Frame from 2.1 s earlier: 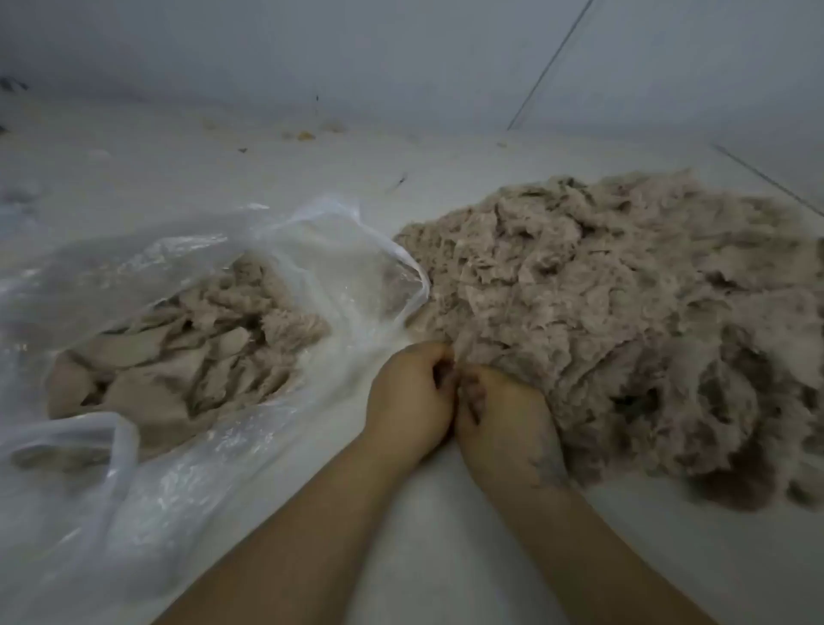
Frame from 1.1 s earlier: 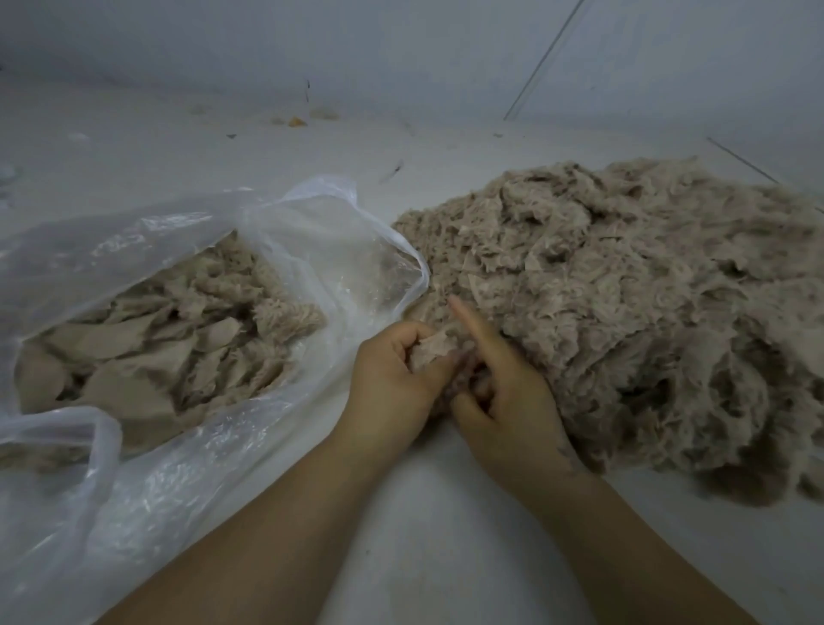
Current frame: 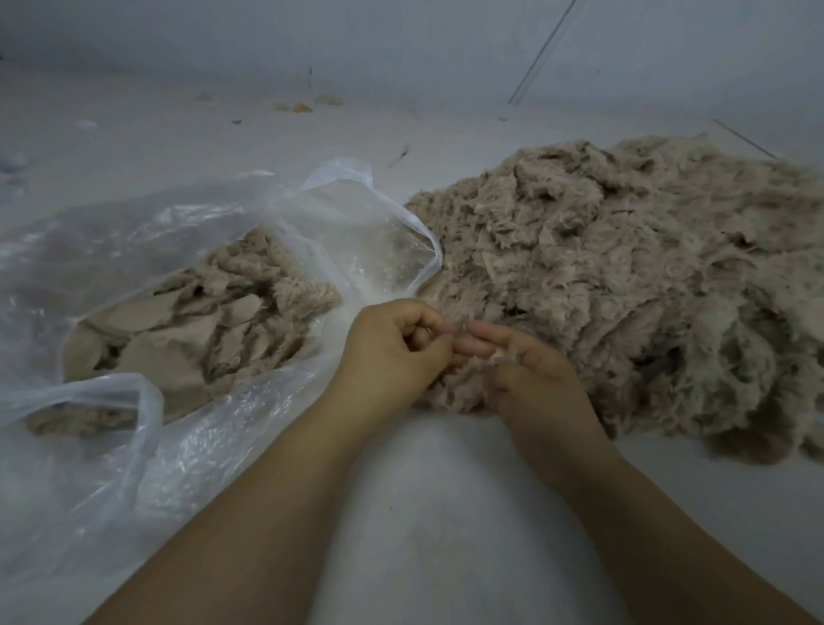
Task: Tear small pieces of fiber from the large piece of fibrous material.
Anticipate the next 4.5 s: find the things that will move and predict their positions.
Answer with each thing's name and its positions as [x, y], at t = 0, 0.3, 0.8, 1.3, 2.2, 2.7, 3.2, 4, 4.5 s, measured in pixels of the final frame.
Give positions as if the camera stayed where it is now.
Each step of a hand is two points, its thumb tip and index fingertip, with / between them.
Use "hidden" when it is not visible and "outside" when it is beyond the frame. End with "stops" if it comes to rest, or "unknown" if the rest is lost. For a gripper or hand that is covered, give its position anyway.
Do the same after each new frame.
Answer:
beige fibrous scrap: [463, 379] [474, 371] [446, 360] [445, 364] [456, 371] [459, 374] [454, 362] [469, 341] [453, 344]
left hand: [452, 336]/[451, 338] [462, 370]/[458, 369] [438, 340]/[431, 345] [439, 348]/[438, 340] [423, 335]/[425, 341] [423, 302]/[422, 334] [477, 363]/[428, 381] [482, 403]/[435, 402] [453, 333]/[439, 357]
right hand: [484, 373]/[463, 327] [474, 359]/[455, 323] [457, 351]/[433, 341] [455, 336]/[430, 337] [453, 349]/[440, 339] [449, 350]/[446, 364] [457, 338]/[455, 350] [458, 336]/[443, 337] [458, 330]/[444, 344]

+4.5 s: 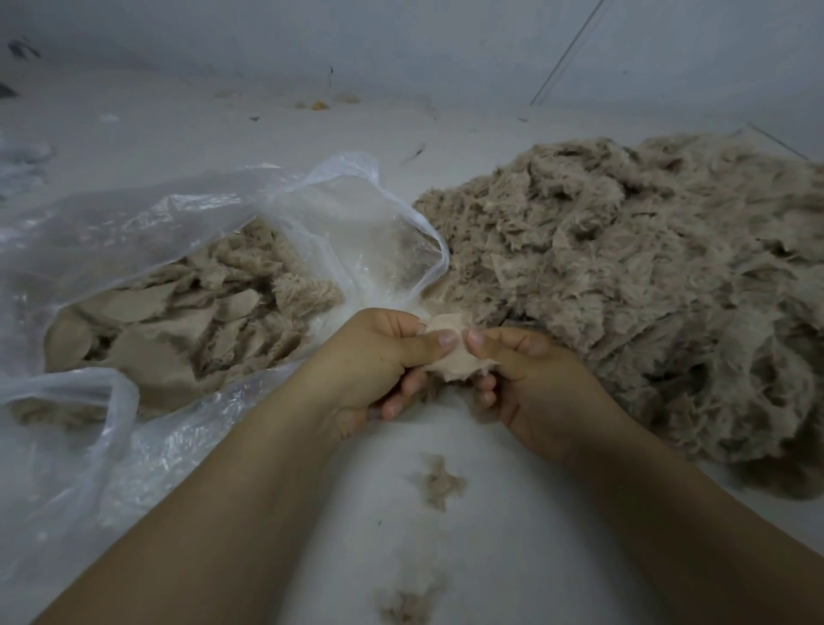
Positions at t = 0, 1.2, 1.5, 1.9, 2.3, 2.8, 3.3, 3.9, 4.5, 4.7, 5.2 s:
beige fibrous scrap: [455, 348] [306, 253] stops
beige fibrous scrap: hidden [458, 339] [442, 341] [446, 336] [443, 330] [444, 335] [454, 364] [472, 387] [463, 349] [458, 359] [470, 358]
left hand: [455, 337]/[440, 362] [463, 328]/[436, 355] [453, 341]/[439, 372] [460, 329]/[452, 356] [447, 341]/[449, 348] [438, 310]/[437, 340] [450, 315]/[435, 353] [458, 340]/[460, 359] [486, 364]/[432, 360] [444, 326]/[444, 350] [476, 359]/[449, 377]
right hand: [462, 333]/[446, 348] [469, 336]/[467, 344] [470, 335]/[464, 340] [474, 338]/[485, 349] [463, 334]/[448, 371] [472, 349]/[471, 345] [458, 357]/[467, 364] [461, 361]/[436, 379] [468, 334]/[483, 352] [469, 336]/[489, 349] [466, 345]/[447, 356]

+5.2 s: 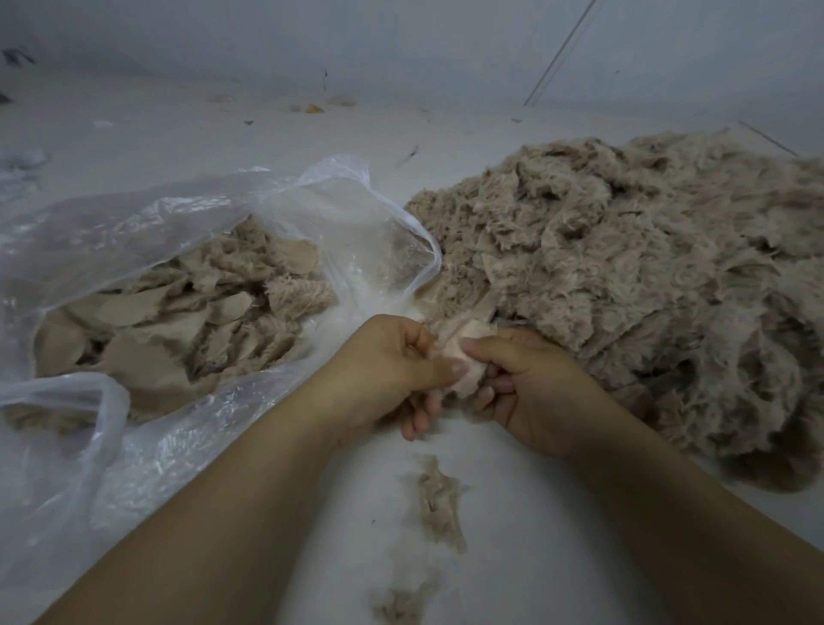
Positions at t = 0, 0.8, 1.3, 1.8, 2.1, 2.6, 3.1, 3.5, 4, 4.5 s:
beige fibrous scrap: [461, 357] [460, 363] [452, 364] [280, 259] stops
left hand: [468, 358]/[441, 376] [432, 466]/[442, 450] [447, 360]/[416, 381] [460, 356]/[447, 349] [433, 401]/[420, 410] [442, 398]/[429, 394] [459, 367]/[439, 365] [472, 329]/[469, 356] [438, 310]/[444, 344] [435, 314]/[438, 338]
right hand: [458, 344]/[439, 356] [458, 349]/[457, 357] [473, 320]/[476, 343] [484, 314]/[488, 351] [488, 311]/[487, 339] [466, 330]/[473, 349] [459, 347]/[463, 366] [449, 371]/[460, 371] [457, 369]/[480, 370] [454, 375]/[482, 374]

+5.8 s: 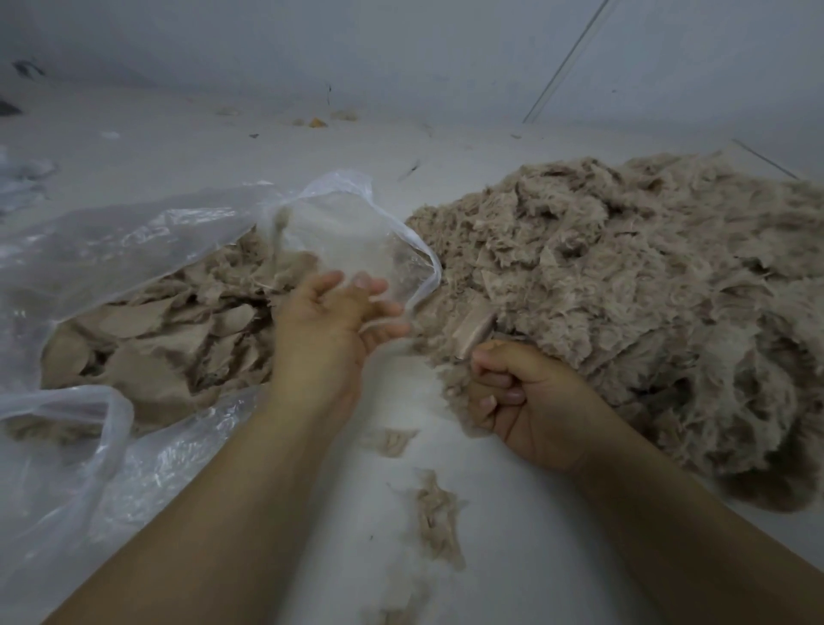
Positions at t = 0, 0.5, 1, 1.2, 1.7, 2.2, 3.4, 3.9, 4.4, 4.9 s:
beige fibrous scrap: [274, 232] [258, 245] stops
beige fibrous scrap: hidden hidden hidden [466, 356] [455, 359] [435, 373] [449, 356] [437, 362] [453, 370] [447, 377]
left hand: [365, 281]/[357, 275] [451, 341]/[461, 339] [459, 344]/[473, 333] [462, 348]/[460, 342] [481, 346]/[457, 349] [450, 377]/[434, 381] [441, 357]/[448, 353] [435, 364]/[452, 354] [452, 362]/[436, 375] [439, 325]/[449, 344]
right hand: [474, 354]/[487, 363] [474, 343]/[474, 346] [483, 326]/[478, 345] [478, 328]/[465, 351] [464, 335]/[440, 348] [478, 321]/[471, 344] [474, 334]/[479, 351] [476, 349]/[487, 358] [473, 331]/[454, 351] [465, 358]/[458, 370]

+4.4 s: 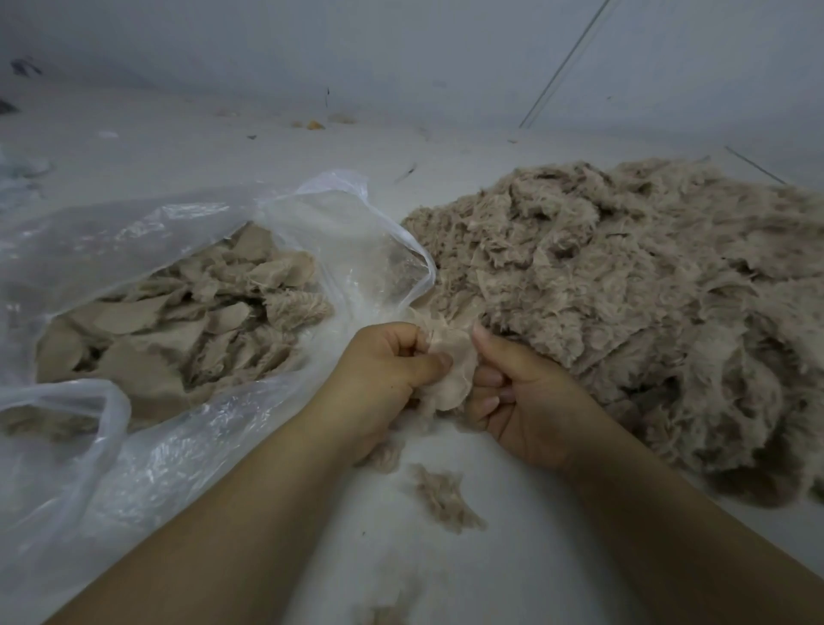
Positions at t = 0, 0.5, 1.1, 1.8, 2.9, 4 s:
left hand: [446, 361]/[430, 374] [433, 324]/[443, 343] [466, 379]/[421, 401] [435, 434]/[387, 431] [466, 464]/[452, 470] [459, 352]/[429, 387]
right hand: [466, 330]/[447, 349] [458, 356]/[451, 369] [462, 348]/[453, 362] [460, 348]/[453, 362] [464, 350]/[493, 359] [457, 348]/[439, 355]

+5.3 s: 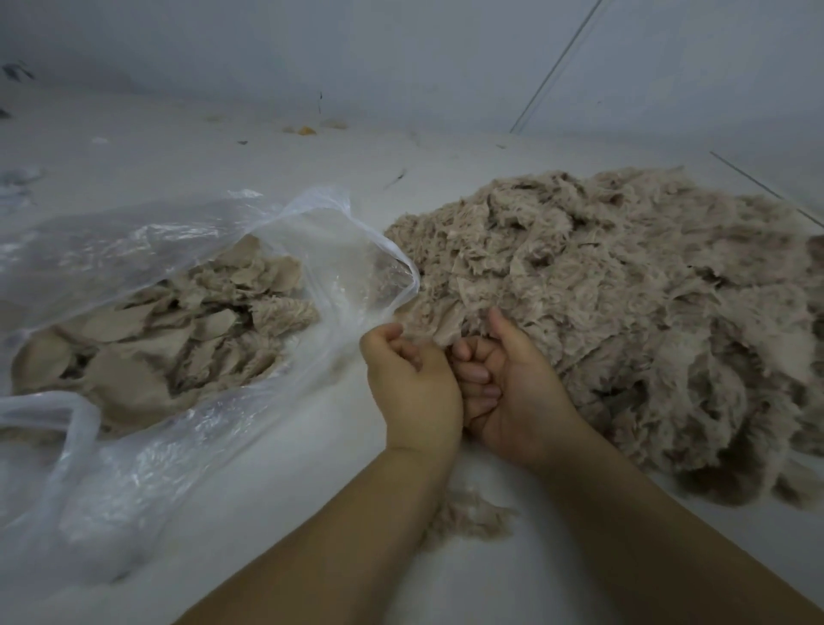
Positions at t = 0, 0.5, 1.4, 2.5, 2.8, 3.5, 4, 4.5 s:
beige fibrous scrap: hidden [435, 325] [414, 335] [439, 347] [438, 346] [430, 345] [323, 261] [261, 253]
left hand: [417, 339]/[401, 326] [446, 302]/[429, 311] [391, 328]/[398, 349] [441, 363]/[420, 350] [404, 346]/[403, 364] [409, 319]/[410, 338] [327, 293]/[319, 282] [411, 344]/[415, 354]
right hand: [488, 305]/[465, 354] [496, 308]/[472, 357] [476, 318]/[439, 319] [447, 343]/[460, 358] [448, 348]/[451, 347] [442, 343]/[438, 357] [443, 369]/[442, 365] [444, 351]/[449, 352]

